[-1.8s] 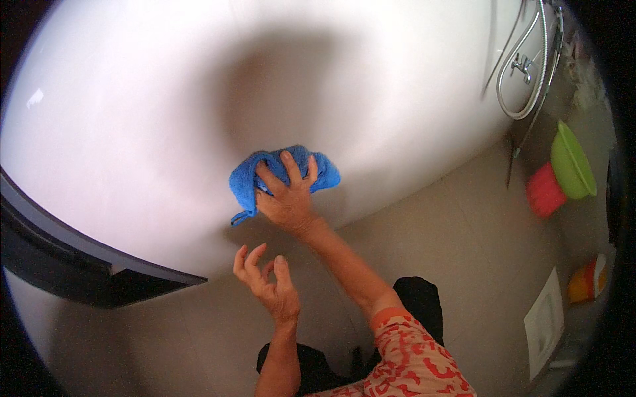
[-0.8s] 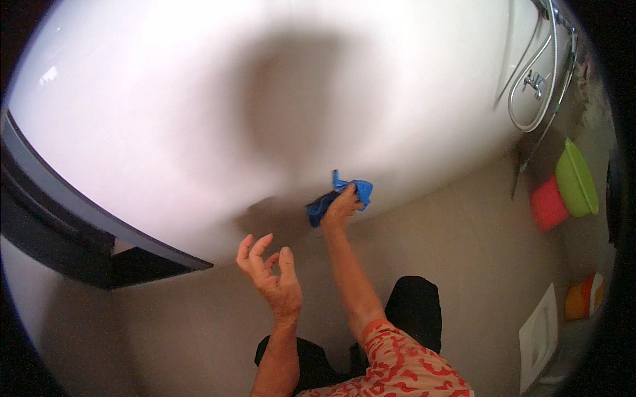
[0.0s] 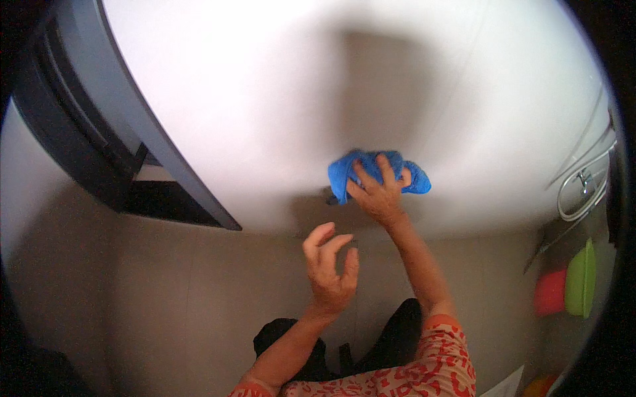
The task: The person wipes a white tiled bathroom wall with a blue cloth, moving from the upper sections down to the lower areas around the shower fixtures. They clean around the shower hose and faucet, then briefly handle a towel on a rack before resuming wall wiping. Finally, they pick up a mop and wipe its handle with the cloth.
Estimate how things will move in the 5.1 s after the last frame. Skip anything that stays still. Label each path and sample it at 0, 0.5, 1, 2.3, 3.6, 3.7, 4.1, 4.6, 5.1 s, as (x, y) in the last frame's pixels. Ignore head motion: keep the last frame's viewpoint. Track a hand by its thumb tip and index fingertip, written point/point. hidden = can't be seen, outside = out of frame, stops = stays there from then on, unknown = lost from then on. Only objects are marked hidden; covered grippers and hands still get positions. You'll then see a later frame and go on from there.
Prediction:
blue cloth: (376, 174) (360, 197) (274, 163) (291, 151) (337, 92) (332, 56) (281, 26) (292, 150) (297, 148)
left hand: (352, 249)/(347, 236) (358, 250)/(358, 240) (324, 217)/(320, 209) (334, 209)/(332, 203) (377, 163)/(375, 155) (376, 159)/(372, 151) (353, 167)/(349, 157) (350, 178)/(347, 169) (285, 145)/(279, 135)
right hand: (352, 187)/(346, 177) (351, 213)/(336, 205) (263, 177)/(250, 172) (270, 155)/(267, 146) (319, 104)/(311, 97) (311, 66)/(303, 61) (250, 42)/(240, 29) (286, 166)/(274, 160) (290, 166)/(277, 160)

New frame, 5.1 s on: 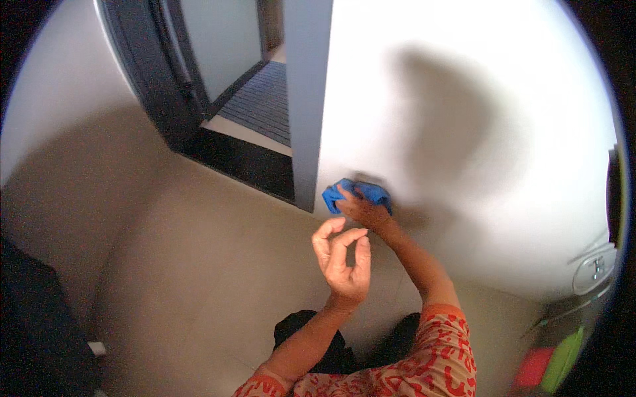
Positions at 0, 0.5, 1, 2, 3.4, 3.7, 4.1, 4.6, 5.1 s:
blue cloth: (358, 197) (402, 176) (415, 174) (292, 185) (529, 238) (500, 263) (417, 237) (474, 267) (418, 247)
left hand: (365, 238)/(363, 232) (305, 218)/(307, 213) (329, 234)/(330, 230) (128, 190)/(113, 164) (253, 183)/(263, 102) unknown
right hand: (348, 210)/(339, 201) (383, 179)/(376, 170) (395, 171)/(402, 161) (266, 181)/(266, 164) (514, 223)/(537, 213) (497, 244)/(512, 245) (389, 230)/(409, 226) (469, 254)/(486, 257) (412, 233)/(428, 239)

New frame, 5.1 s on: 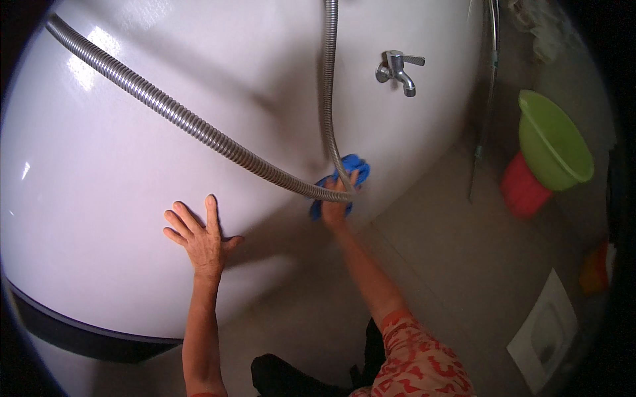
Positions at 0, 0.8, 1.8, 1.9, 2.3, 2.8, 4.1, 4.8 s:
blue cloth: (342, 181) (378, 179) (369, 154) (372, 116) (368, 101) (408, 70) (353, 31) outside
left hand: (236, 240)/(206, 196) (234, 242)/(203, 199) (236, 237)/(211, 198) (238, 237)/(214, 198) (242, 233)/(221, 196) (228, 234)/(222, 210) (290, 81)/(277, 53) (341, 22)/(338, 19)
right hand: (330, 180)/(342, 172) (365, 183)/(381, 173) (365, 153)/(373, 141) (369, 120)/(375, 105) (360, 113)/(360, 91) (385, 70)/(378, 59) (341, 57)/(336, 30) outside

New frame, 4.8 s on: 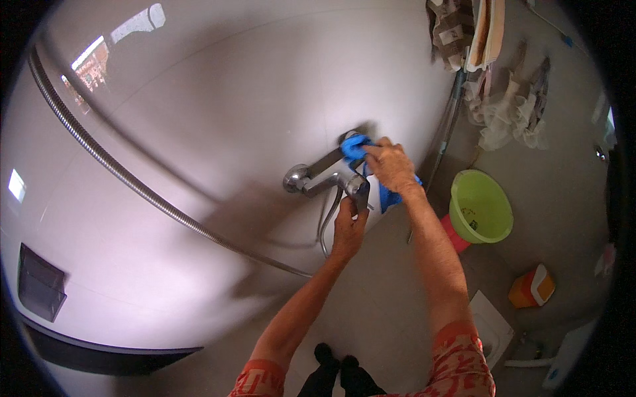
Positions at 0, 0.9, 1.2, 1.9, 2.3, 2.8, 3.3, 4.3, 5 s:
blue cloth: (370, 162) (348, 177) (290, 111) (368, 112) (277, 88) (354, 31) (323, 22) (404, 3) outside
left hand: (366, 209)/(359, 197) (361, 216)/(357, 206) (292, 218)/(282, 209) (245, 171)/(218, 154) (259, 129)/(229, 107) (269, 105)/(251, 84) (262, 104)/(261, 80) (261, 111)/(262, 81) (265, 104)/(251, 79)
right hand: (369, 156)/(366, 148) (344, 188)/(340, 177) (282, 151)/(290, 110) (355, 120)/(374, 99) (275, 111)/(263, 82) (348, 54)/(352, 19) (325, 42)/(322, 10) (393, 12)/outside (298, 3)/outside

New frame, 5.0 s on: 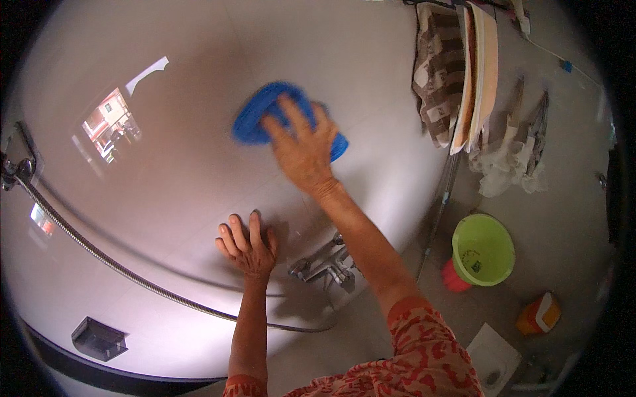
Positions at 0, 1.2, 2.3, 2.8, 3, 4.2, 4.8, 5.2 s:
blue cloth: (283, 118) (344, 158) (386, 181) (305, 180) (304, 158) (280, 133) (253, 126) (269, 195)
left hand: (267, 228)/(253, 215) (262, 227)/(249, 214) (261, 231)/(253, 214) (275, 226)/(258, 211) (275, 225)/(261, 211) (276, 232)/(257, 210) (277, 231)/(260, 210) (275, 248)/(248, 237)
right hand: (279, 142)/(267, 124) (335, 170)/(338, 150) (381, 170)/(394, 171) (287, 202)/(293, 177) (297, 178)/(294, 154) (275, 147)/(257, 142) (243, 147)/(222, 139) (268, 210)/(247, 214)

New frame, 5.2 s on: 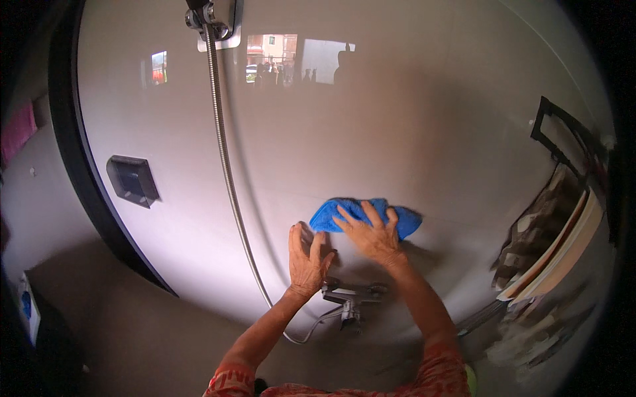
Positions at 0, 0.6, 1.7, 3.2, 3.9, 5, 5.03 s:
blue cloth: (364, 216) (348, 162) (291, 159) (503, 179) (466, 283) (451, 263) (454, 265)
left hand: (330, 254)/(323, 229) (317, 261)/(314, 227) (317, 281)/(309, 242) (359, 241)/(355, 216) (361, 238)/(356, 212) (365, 236)/(359, 210) (367, 237)/(360, 210)
right hand: (353, 226)/(338, 214) (330, 173)/(318, 154) (269, 175)/(253, 165) (489, 179)/(506, 169) (469, 276)/(475, 281) (438, 268)/(455, 258) (440, 269)/(458, 259)

